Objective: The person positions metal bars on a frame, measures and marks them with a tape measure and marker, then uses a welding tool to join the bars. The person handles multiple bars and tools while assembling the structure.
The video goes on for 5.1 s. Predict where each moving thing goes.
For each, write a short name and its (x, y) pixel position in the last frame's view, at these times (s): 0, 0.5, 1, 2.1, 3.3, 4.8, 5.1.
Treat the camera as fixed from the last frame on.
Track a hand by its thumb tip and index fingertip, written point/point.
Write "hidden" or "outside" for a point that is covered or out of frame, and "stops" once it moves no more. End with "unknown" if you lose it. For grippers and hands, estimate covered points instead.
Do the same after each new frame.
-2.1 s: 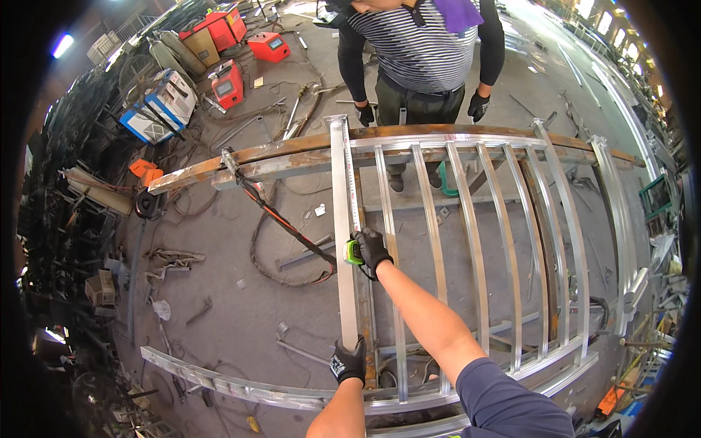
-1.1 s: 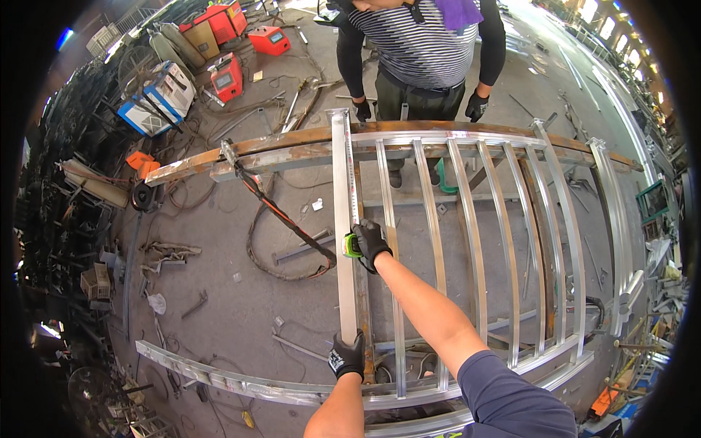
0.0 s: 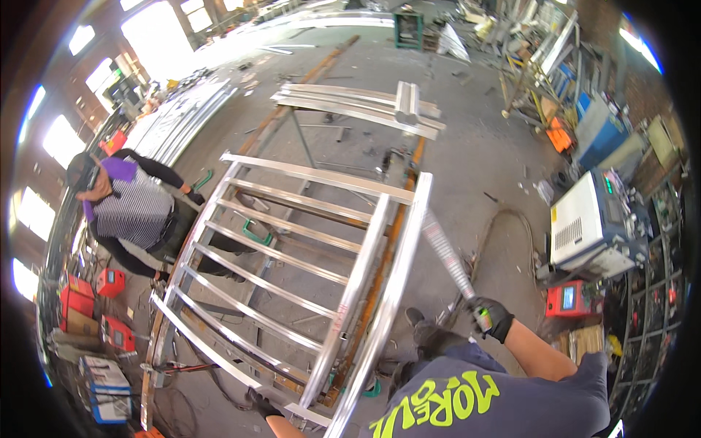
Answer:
green tape measure: (482, 319) (523, 249) (542, 227) (491, 94) hidden (448, 75) (478, 123)
short wide metal rail piece: (402, 101) (402, 101) (402, 101) (418, 102) (417, 86) (423, 84) (423, 84)
short wide metal rail piece: (413, 103) (413, 103) (413, 103) (425, 102) (414, 55) (428, 65) (428, 65)
left hand: (249, 390)/(249, 387) (371, 280)/(359, 273) (434, 162)/(413, 151) (438, 109)/(409, 110) (420, 91)/(408, 83) (437, 82)/(432, 78) (471, 124)/(464, 124)
right hand: (473, 301)/(466, 307) (531, 231)/(519, 224) (541, 218)/(538, 214) (482, 91)/(478, 94) (424, 55)/(408, 54) (443, 72)/(436, 75) (424, 96)/(409, 96)

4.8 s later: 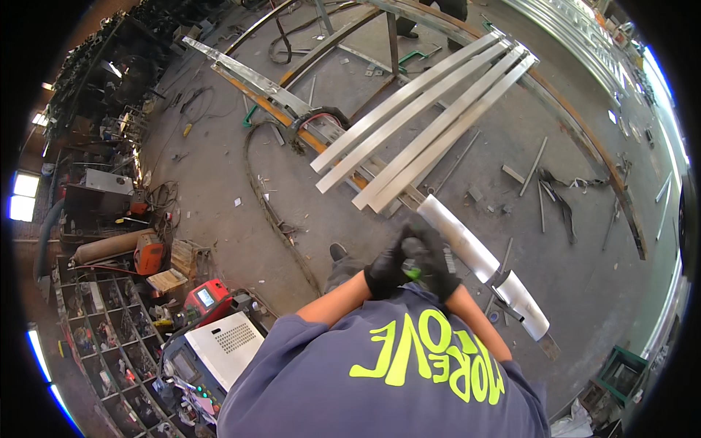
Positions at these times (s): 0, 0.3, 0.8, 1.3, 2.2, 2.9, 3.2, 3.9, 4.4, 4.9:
green tape measure: (412, 270) (293, 248) (214, 216) (199, 189) (187, 124) hidden hidden hidden hidden hidden
long metal bar with end plate: (400, 95) (400, 95) (419, 96) (424, 96) (287, 27) (275, 24) (275, 24) (275, 24) (279, 24) (267, 20)
long metal bar with end plate: (414, 108) (414, 108) (436, 109) (442, 106) (301, 33) (298, 39) (298, 37) (317, 41) (306, 44) (306, 44)
left hand: (405, 230)/(430, 235) (296, 232)/(304, 225) (209, 197)/(220, 198) (193, 174)/(202, 175) (190, 113)/(195, 116) (196, 135)/(198, 138) (192, 128)/(193, 132) (209, 113)/(209, 117) (208, 107)/(208, 111) (207, 93)/(207, 97)
right hand: (409, 249)/(411, 229) (370, 174)/(388, 152) (391, 117)/(430, 113) (410, 115)/(440, 116) (298, 16)/(309, 19) (285, 51)/(309, 52) (284, 52)/(306, 54) (306, 61)/(322, 59) (260, 65)/(281, 53) (253, 56)/(273, 47)

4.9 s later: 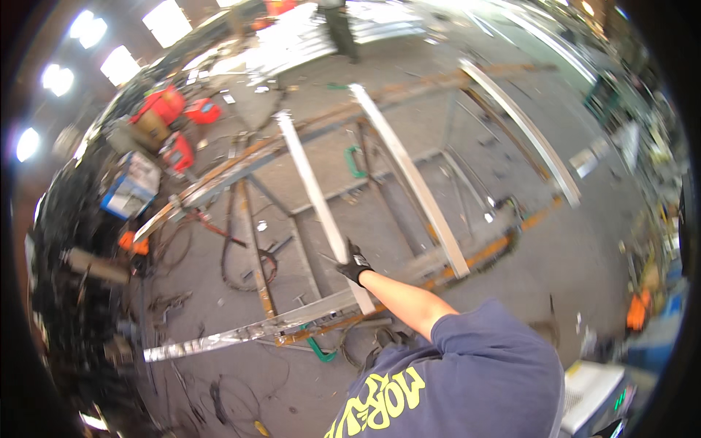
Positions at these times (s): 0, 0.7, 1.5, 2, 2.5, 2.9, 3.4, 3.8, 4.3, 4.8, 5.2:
green tape measure: hidden hidden hidden hidden (489, 425) (468, 416) (427, 286) (427, 299) (413, 300) (393, 301) (398, 294)
white marker with red tip: hidden hidden hidden hidden hidden hidden (587, 369) (554, 318) (491, 277) (482, 292) (455, 281)
red marker cap: hidden hidden hidden hidden hidden hidden (587, 365) (553, 315) (471, 283) (417, 290) (417, 281)
left hand: (328, 366)/(332, 368) (481, 293)/(475, 296) (524, 314)/(516, 317) (532, 350)/(521, 357) (490, 429)/(492, 419) (472, 402)/(474, 404) (458, 271)/(437, 276) (446, 270)/(443, 271) (454, 298)/(448, 290) (413, 294)/(413, 304) (415, 286)/(413, 292)
right hand: (337, 266)/(346, 235) (467, 414)/(461, 411) outside (617, 413)/(618, 412) (627, 400)/(628, 399) (634, 389)/(636, 385) (593, 364)/(587, 365) (555, 316)/(553, 318) (479, 272)/(474, 278) (480, 281)/(469, 281) (447, 286)/(449, 274)

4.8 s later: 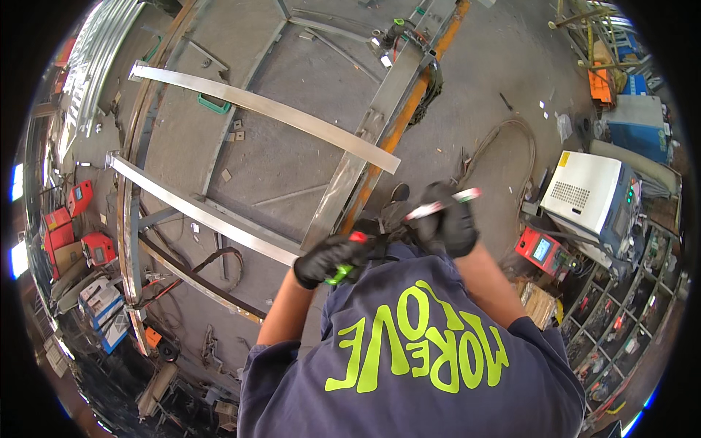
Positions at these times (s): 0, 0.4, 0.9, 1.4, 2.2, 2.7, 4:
green tape measure: (340, 274) (340, 259) (338, 258) (332, 259) (326, 156) (319, 135) (321, 139)
white marker with red tip: (442, 204) (398, 192) (385, 210) (385, 214) (421, 184) (410, 177) (376, 185)
red marker cap: (358, 238) (351, 225) (356, 229) (356, 232) (411, 190) (397, 188) (392, 208)
left hand: (356, 251)/(364, 256) (353, 236)/(355, 239) (356, 242)/(349, 238) (356, 237)/(355, 248) (333, 162)/(323, 158) (322, 139)/(316, 132) (323, 142)/(317, 134)
right hand: (432, 189)/(418, 195) (392, 206)/(384, 186) (384, 219)/(377, 203) (375, 226)/(376, 206) (406, 177)/(416, 177) (397, 171)/(405, 168) (362, 171)/(367, 162)

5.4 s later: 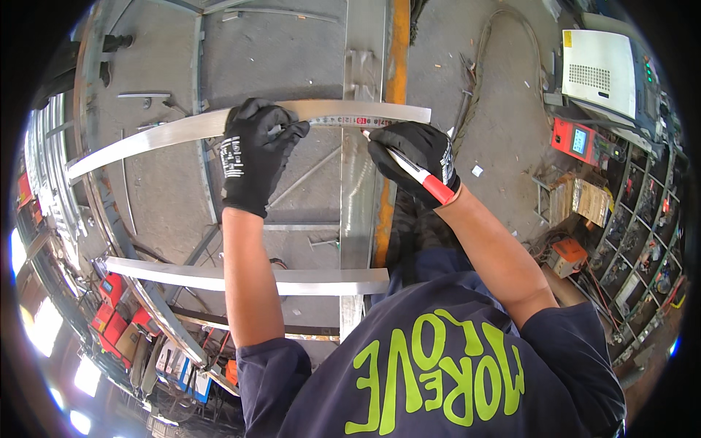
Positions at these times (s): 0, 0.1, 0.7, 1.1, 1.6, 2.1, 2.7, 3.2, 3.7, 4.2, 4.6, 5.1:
green tape measure: (296, 126) (294, 127) (345, 291) (364, 342) (334, 302) (300, 282) (309, 296) (310, 279) (309, 279) (310, 278) (309, 277) (297, 279)
white marker with red tip: (403, 162) (402, 161) outside (521, 243) (517, 266) (463, 302) (398, 292) (406, 280) (384, 282) (373, 274) (371, 272) (417, 276)
red marker cap: (438, 189) (439, 189) outside (549, 248) (540, 271) (497, 311) (426, 305) (443, 290) (416, 281) (399, 268) (397, 266) (452, 277)
left hand: (299, 129)/(284, 123) (298, 131)/(283, 125) (330, 200)/(318, 191) (367, 335)/(367, 333) (343, 297)/(336, 299) (311, 285)/(297, 281) (312, 282)/(297, 280) (314, 281)/(297, 276) (313, 281)/(298, 277) (312, 281)/(299, 275) (312, 280)/(295, 273) (307, 277)/(300, 273)
right hand: (376, 150)/(377, 138) (378, 153)/(378, 141) outside (508, 250)/(492, 232) (504, 269)/(494, 254) (460, 295)/(439, 288) (381, 292)/(379, 276) (388, 276)/(387, 266) (357, 283)/(359, 275) (346, 277)/(350, 273) (343, 276)/(350, 272) (394, 275)/(395, 269)

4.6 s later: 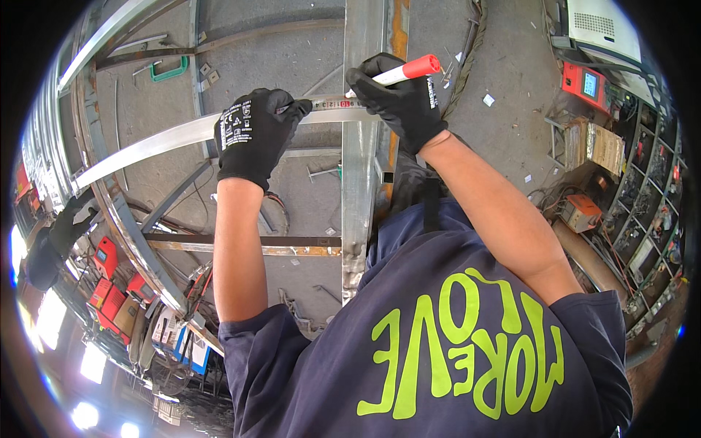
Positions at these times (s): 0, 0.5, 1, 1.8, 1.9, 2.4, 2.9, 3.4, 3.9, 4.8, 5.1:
green tape measure: (300, 107) (284, 120) (280, 99) hidden hidden hidden hidden hidden hidden hidden hidden
white marker with red tip: (388, 78) (451, 81) (599, 111) hidden hidden hidden hidden hidden hidden hidden hidden
red marker cap: (422, 67) (497, 84) (617, 134) hidden hidden hidden hidden hidden hidden hidden hidden
left hand: (305, 106)/(283, 106) (298, 113)/(290, 115) (301, 90)/(294, 88) unknown
right hand: (348, 79)/(357, 84) (420, 73)/(420, 71) (598, 92)/(590, 95) unknown

